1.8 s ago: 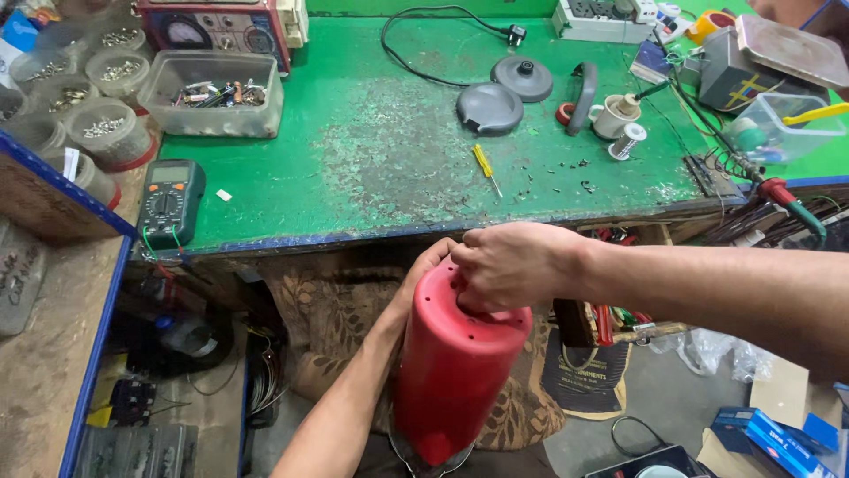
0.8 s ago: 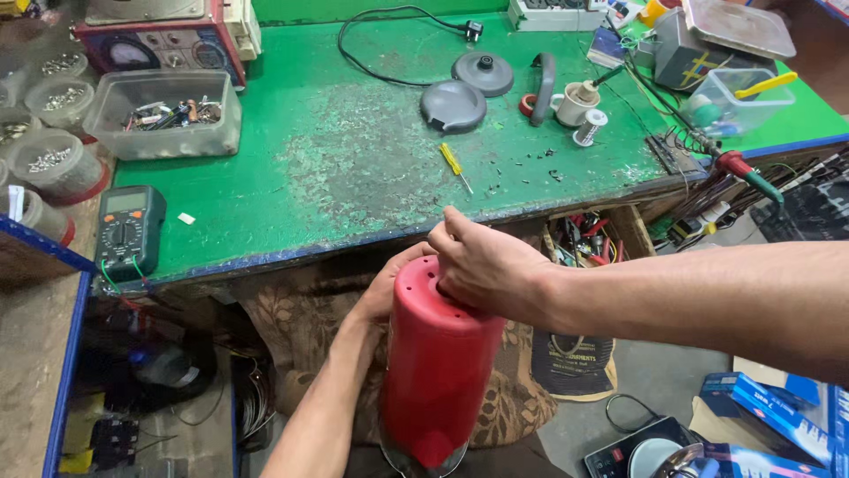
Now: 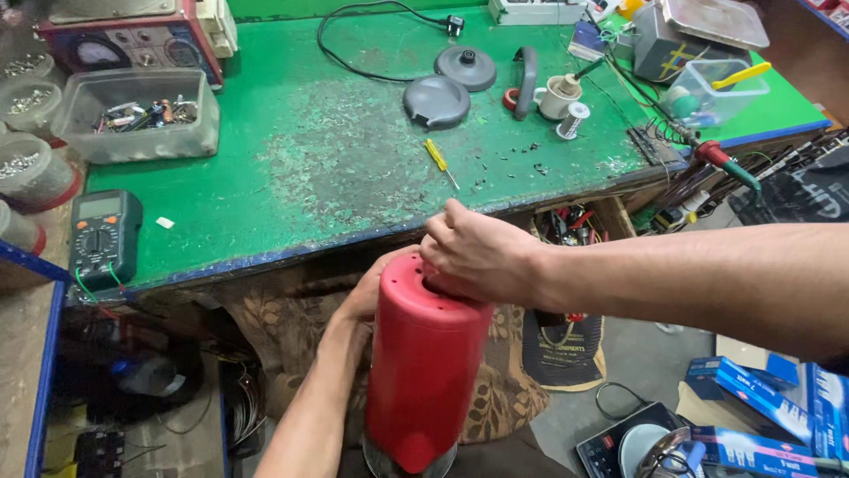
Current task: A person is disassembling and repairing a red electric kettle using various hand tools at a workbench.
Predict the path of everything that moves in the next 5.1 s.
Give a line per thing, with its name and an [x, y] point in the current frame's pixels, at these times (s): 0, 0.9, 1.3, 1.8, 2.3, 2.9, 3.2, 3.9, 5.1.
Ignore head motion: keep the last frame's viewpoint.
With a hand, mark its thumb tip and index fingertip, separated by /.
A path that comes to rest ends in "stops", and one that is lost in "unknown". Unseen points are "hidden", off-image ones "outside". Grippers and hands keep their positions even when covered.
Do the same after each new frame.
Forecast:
red electric kettle: [426, 361] [414, 377] [416, 366] [405, 357] [402, 366] [422, 361] [424, 359] [418, 358] [396, 337]
left hand: [419, 284]/[421, 283] [412, 273]/[423, 277] [394, 264]/[405, 266] [362, 262]/[369, 262] [375, 278]/[383, 267] [382, 323]/[394, 290] [400, 340]/[405, 302] [413, 366]/[390, 293] [380, 342]/[354, 259]
right hand: [448, 268]/[458, 252] [440, 297]/[421, 308] [469, 378]/[480, 269] [441, 385]/[452, 276] [432, 366]/[417, 289] [547, 271]/[545, 252] [565, 292]/[580, 274] [569, 269]/[563, 258] [560, 285]/[548, 301]

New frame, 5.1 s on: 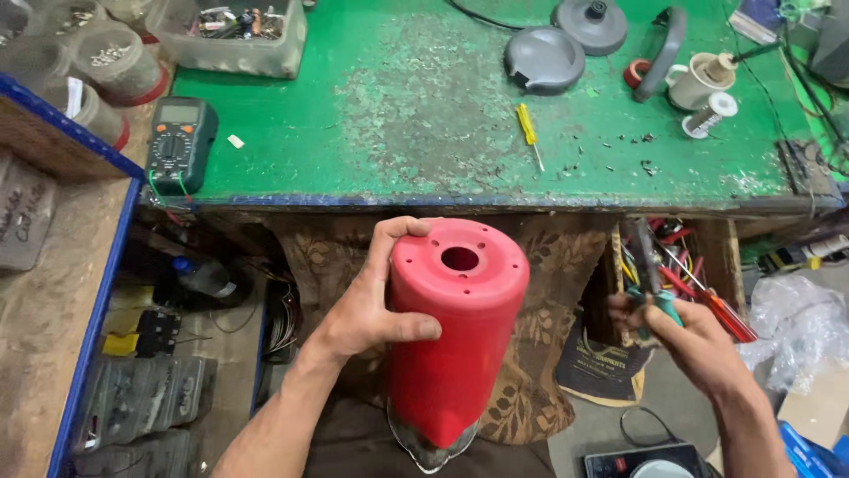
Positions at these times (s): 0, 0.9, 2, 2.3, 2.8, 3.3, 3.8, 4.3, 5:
red electric kettle: [451, 332] [427, 326] [421, 341] [420, 344] [417, 345] [418, 348] [414, 345] [415, 377] [455, 352]
teal-handled long-nose pliers: [653, 285] [520, 196] [507, 187] [503, 196] [508, 206] [509, 203] [512, 185] [523, 187] [702, 317]
left hand: [434, 334]/[425, 231] [409, 355]/[410, 249] [401, 363]/[414, 258] [400, 367]/[413, 263] [395, 367]/[411, 264] [396, 374]/[412, 270] [392, 372]/[402, 270] [386, 360]/[413, 326] [400, 323]/[424, 302]
right hand: [645, 311]/[623, 323] [537, 212]/[536, 212] [528, 201]/[537, 201] [523, 212]/[527, 213] [526, 222]/[526, 232] [525, 213]/[521, 211] [527, 203]/[543, 191] [536, 205]/[554, 187] [699, 333]/[713, 347]

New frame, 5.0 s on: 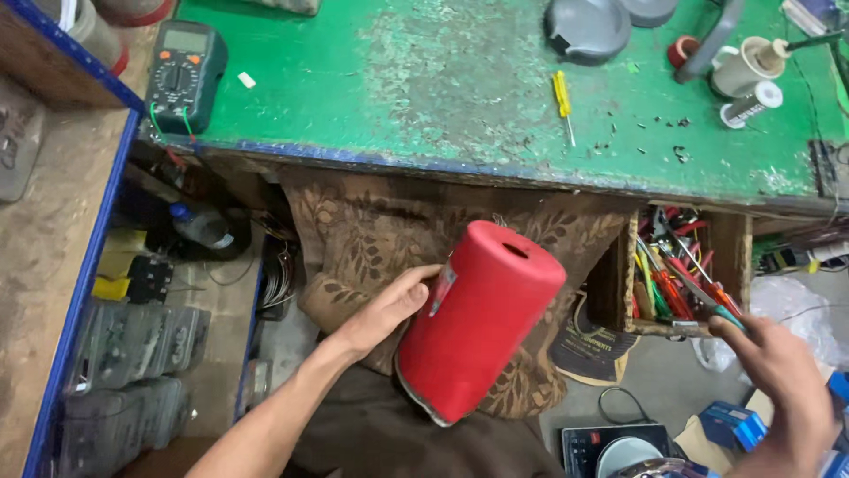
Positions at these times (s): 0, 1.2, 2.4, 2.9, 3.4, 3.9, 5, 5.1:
red electric kettle: [475, 321] [517, 300] [528, 326] [517, 321] [522, 323] [501, 329] [489, 331] [486, 329]
teal-handled long-nose pliers: [714, 307] [666, 281] stops
left hand: [424, 287]/[443, 268] [447, 295]/[460, 237] [458, 376]/[437, 241] [405, 305]/[416, 220] [443, 294]/[449, 244] [433, 312]/[434, 277] [405, 366]/[411, 321] [408, 371]/[410, 320]
right hand: [711, 322]/[721, 336] [604, 292]/[584, 275] [609, 375]/[592, 283] [563, 425]/[641, 314] [555, 415]/[608, 305] [516, 410]/[546, 284] [503, 382]/[533, 285] [501, 378]/[521, 285]

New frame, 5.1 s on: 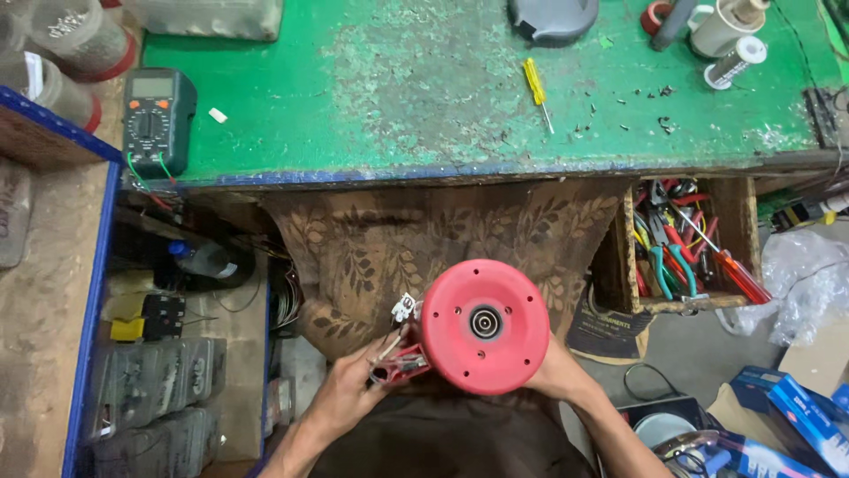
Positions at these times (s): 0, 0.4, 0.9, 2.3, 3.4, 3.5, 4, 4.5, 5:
red electric kettle: [480, 329] [472, 284] [464, 292] [464, 268] [473, 254] stops
large red-handled screwdriver: [720, 256] [720, 256] [720, 256] [720, 256] [720, 257] [725, 257] [708, 300] [594, 311] [731, 218]
small screw: hidden hidden hidden hidden hidden hidden [600, 89] [441, 130] [511, 195]
left hand: [405, 382]/[401, 330] [436, 364]/[421, 318] [445, 369]/[445, 356] [447, 247]/[446, 195] [558, 122]/[578, 112] [570, 114]/[586, 118] [580, 83]/[592, 85] [438, 136]/[437, 123] [490, 197]/[492, 179]
right hand: [493, 380]/[507, 282] [498, 312]/[482, 247] [504, 294]/[471, 238] [500, 258]/[492, 239] [726, 276]/[751, 273] [734, 275]/[748, 273] [727, 325]/[775, 308] [537, 319]/[530, 319] [676, 214]/[687, 202]

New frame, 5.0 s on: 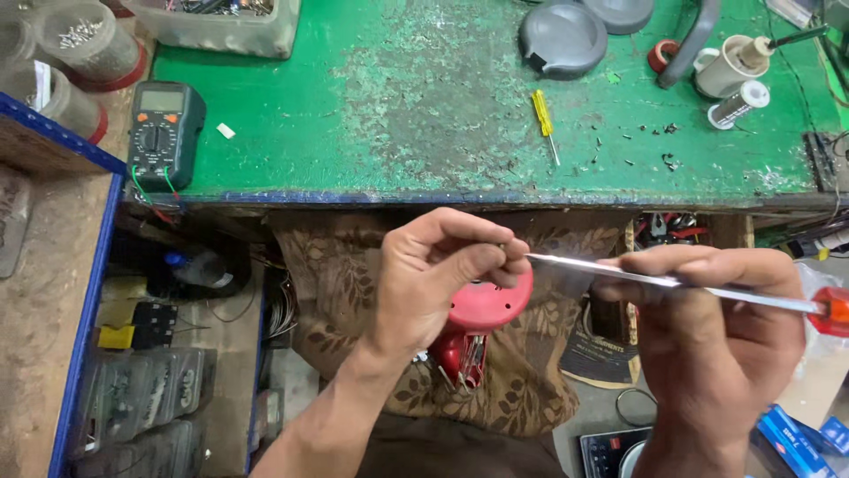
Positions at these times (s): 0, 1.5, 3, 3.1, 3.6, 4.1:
large red-handled screwdriver: [743, 296] [609, 245] hidden hidden hidden hidden
small screw: [523, 255] [485, 285] [480, 280] hidden hidden hidden
left hand: [501, 256]/[504, 236] [486, 322]/[473, 240] [481, 329]/[477, 241] [480, 331]/[476, 242] [486, 304]/[484, 240] [497, 281]/[496, 272]
right hand: [688, 288]/[698, 276] [534, 283]/[546, 260] [490, 276]/[499, 265] [498, 283]/[484, 275] [504, 271]/[493, 263] [504, 267]/[510, 256]

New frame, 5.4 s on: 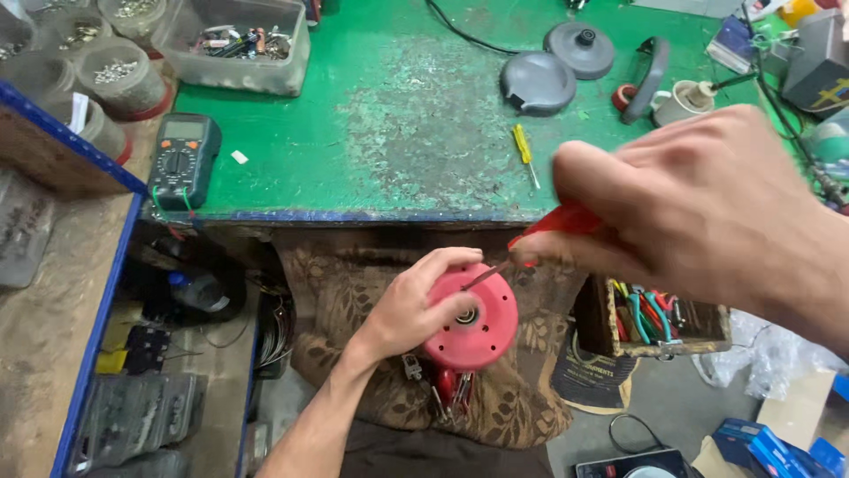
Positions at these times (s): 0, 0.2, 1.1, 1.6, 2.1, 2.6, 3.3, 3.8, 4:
large red-handled screwdriver: [541, 239] [531, 246] [522, 259] [527, 249] [525, 239] [510, 227] [506, 229] [617, 222] [693, 247]
left hand: [477, 303]/[481, 262] [454, 279]/[476, 271] [450, 278]/[478, 282] [456, 276]/[479, 277] [451, 277]/[477, 281] [450, 274]/[471, 274] [450, 274]/[472, 274] [469, 276]/[485, 275] [503, 247]/[509, 239]
right hand: [533, 268]/[583, 204] [534, 267]/[573, 209] [550, 278]/[518, 242] [513, 286]/[552, 223] [507, 261]/[584, 205] [500, 251]/[554, 190] [508, 244]/[488, 185] [588, 247]/[631, 150] [675, 248]/[735, 180]

